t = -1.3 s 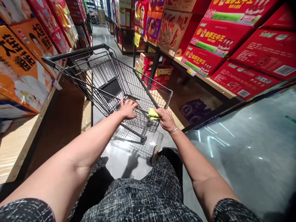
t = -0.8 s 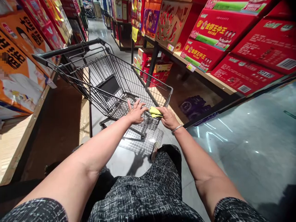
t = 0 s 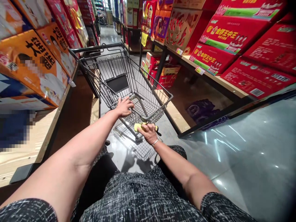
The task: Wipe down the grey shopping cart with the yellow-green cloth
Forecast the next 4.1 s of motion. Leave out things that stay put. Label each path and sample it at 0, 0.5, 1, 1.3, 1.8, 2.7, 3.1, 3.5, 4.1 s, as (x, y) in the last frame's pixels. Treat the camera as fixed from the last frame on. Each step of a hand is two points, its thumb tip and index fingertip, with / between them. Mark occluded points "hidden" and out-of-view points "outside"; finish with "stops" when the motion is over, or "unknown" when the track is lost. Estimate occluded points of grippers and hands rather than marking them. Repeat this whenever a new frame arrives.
grey wire shopping cart: (124, 86) (120, 87) (115, 90) (112, 89) (110, 91) (107, 90) (108, 91) (110, 90) (111, 90)
yellow-green cloth: (140, 128) (126, 118) (149, 107) (122, 117) (134, 106) (123, 134) (125, 113) (132, 130) (142, 103)
left hand: (130, 112)/(133, 110) (122, 114)/(128, 115) (119, 114)/(121, 117) (113, 116)/(114, 119) (110, 116)/(112, 117) (106, 115)/(110, 112) stops
right hand: (143, 132)/(138, 130) (132, 123)/(125, 118) (156, 111)/(148, 105) (131, 120)/(122, 115) (141, 112)/(135, 103) (122, 136)/(121, 138) (129, 116)/(124, 112) (133, 131)/(131, 132) (148, 106)/(142, 100)

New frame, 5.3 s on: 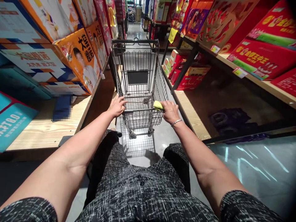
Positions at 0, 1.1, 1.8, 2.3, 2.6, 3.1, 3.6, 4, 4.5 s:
grey wire shopping cart: (139, 86) (139, 84) (138, 84) (140, 84) (143, 87) (155, 89) (162, 93) (167, 95) (168, 93)
yellow-green cloth: (159, 105) (153, 106) (154, 106) (155, 109) (153, 112) (149, 116) (163, 106) (144, 125) (146, 132)
left hand: (125, 107)/(129, 103) (132, 113)/(138, 110) (134, 113)/(139, 111) (136, 114)/(141, 112) (133, 115)/(138, 114) (143, 119)/(144, 117) (144, 118)/(143, 116) (141, 117)/(142, 115) (140, 111)/(139, 115)
right hand: (166, 111)/(160, 104) (159, 108)/(153, 104) (158, 104)/(152, 102) (161, 107)/(156, 110) (159, 113)/(154, 114) (155, 120)/(147, 114) (169, 111)/(163, 102) (146, 129)/(141, 127) (147, 136)/(143, 135)

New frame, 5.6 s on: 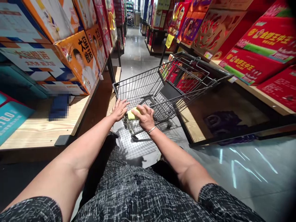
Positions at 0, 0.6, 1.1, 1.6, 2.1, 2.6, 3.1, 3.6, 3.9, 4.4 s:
grey wire shopping cart: (162, 94) (159, 94) (159, 93) (156, 93) (158, 91) (157, 93) (154, 91) (153, 92) (155, 91) (153, 94)
yellow-green cloth: (132, 114) (147, 99) (132, 118) (143, 112) (140, 115) (156, 103) (145, 121) (166, 92) (139, 97) (179, 92)
left hand: (127, 108)/(130, 103) (123, 99)/(125, 97) (120, 97)/(124, 98) (124, 104)/(123, 99) (125, 105)/(122, 98) (133, 105)/(135, 100) (128, 106)/(132, 102) (128, 107)/(132, 102) (127, 107)/(132, 102) (125, 104)/(129, 101)
right hand: (139, 117)/(133, 113) (152, 103)/(150, 97) (135, 121)/(130, 120) (146, 114)/(142, 112) (143, 120)/(140, 120) (158, 104)/(155, 101) (148, 121)/(145, 121) (168, 96)/(166, 91) (145, 101)/(140, 94) (182, 97)/(177, 90)

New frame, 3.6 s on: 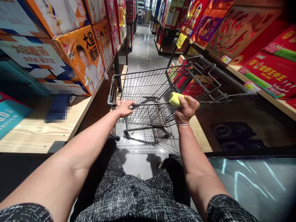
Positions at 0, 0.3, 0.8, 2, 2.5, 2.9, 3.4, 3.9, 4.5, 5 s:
grey wire shopping cart: (161, 97) (163, 97) (161, 99) (162, 97) (160, 98) (162, 95) (158, 99) (156, 104) (154, 109) (152, 106)
yellow-green cloth: (176, 99) (145, 101) (190, 99) (148, 121) (176, 103) (153, 123) (199, 104) (153, 129) (210, 129) (178, 118)
left hand: (131, 111)/(136, 107) (131, 112)/(136, 106) (128, 109)/(133, 105) (140, 110)/(147, 101) (143, 108)/(147, 100) (152, 111)/(157, 101) (149, 109)/(153, 103) (142, 111)/(145, 108) (142, 114)/(144, 109) (157, 120)/(165, 111)
right hand: (178, 104)/(176, 97) (151, 107)/(146, 99) (193, 105)/(188, 97) (150, 123)/(147, 122) (178, 108)/(175, 103) (156, 125)/(153, 124) (200, 108)/(200, 102) (159, 135)/(155, 128) (209, 136)/(210, 127) (183, 127)/(176, 117)

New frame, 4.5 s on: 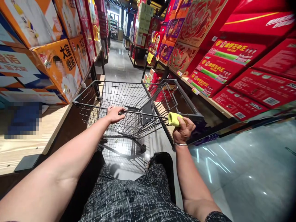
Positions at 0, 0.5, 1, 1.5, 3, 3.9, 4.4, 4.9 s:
grey wire shopping cart: (134, 111) (132, 109) (134, 110) (134, 110) (136, 107) (137, 103) stops
yellow-green cloth: (174, 120) (154, 115) (200, 112) (153, 132) (170, 124) (155, 105) (150, 99) (178, 92)
left hand: (125, 116)/(126, 113) (137, 119)/(143, 112) (139, 121)/(142, 115) (147, 122)/(152, 116) (147, 112)/(149, 114) (140, 110)/(133, 98) (132, 108)/(125, 96) (129, 106)/(125, 97)
right hand: (175, 125)/(174, 119) (158, 122)/(152, 115) (203, 119)/(200, 109) (160, 133)/(152, 129) (177, 129)/(169, 119) unknown

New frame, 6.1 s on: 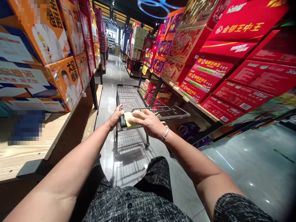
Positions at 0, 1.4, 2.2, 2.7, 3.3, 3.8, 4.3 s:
grey wire shopping cart: (138, 111) (139, 112) (137, 112) (133, 113) (132, 113) (128, 110) (130, 111)
yellow-green cloth: (131, 119) (150, 124) (182, 115) (167, 109) (154, 110) (134, 114) (134, 122)
left hand: (123, 110)/(122, 104) (117, 110)/(118, 103) (144, 119)/(140, 114) (141, 123)/(133, 119) (135, 119)/(133, 112) (134, 115)/(127, 121) (118, 118)/(114, 121)
right hand: (140, 122)/(128, 121) (148, 132)/(145, 131) (183, 120)/(179, 113) (166, 111)/(167, 109) (153, 114)/(154, 112) (133, 119)/(136, 113) (139, 125)/(133, 120)

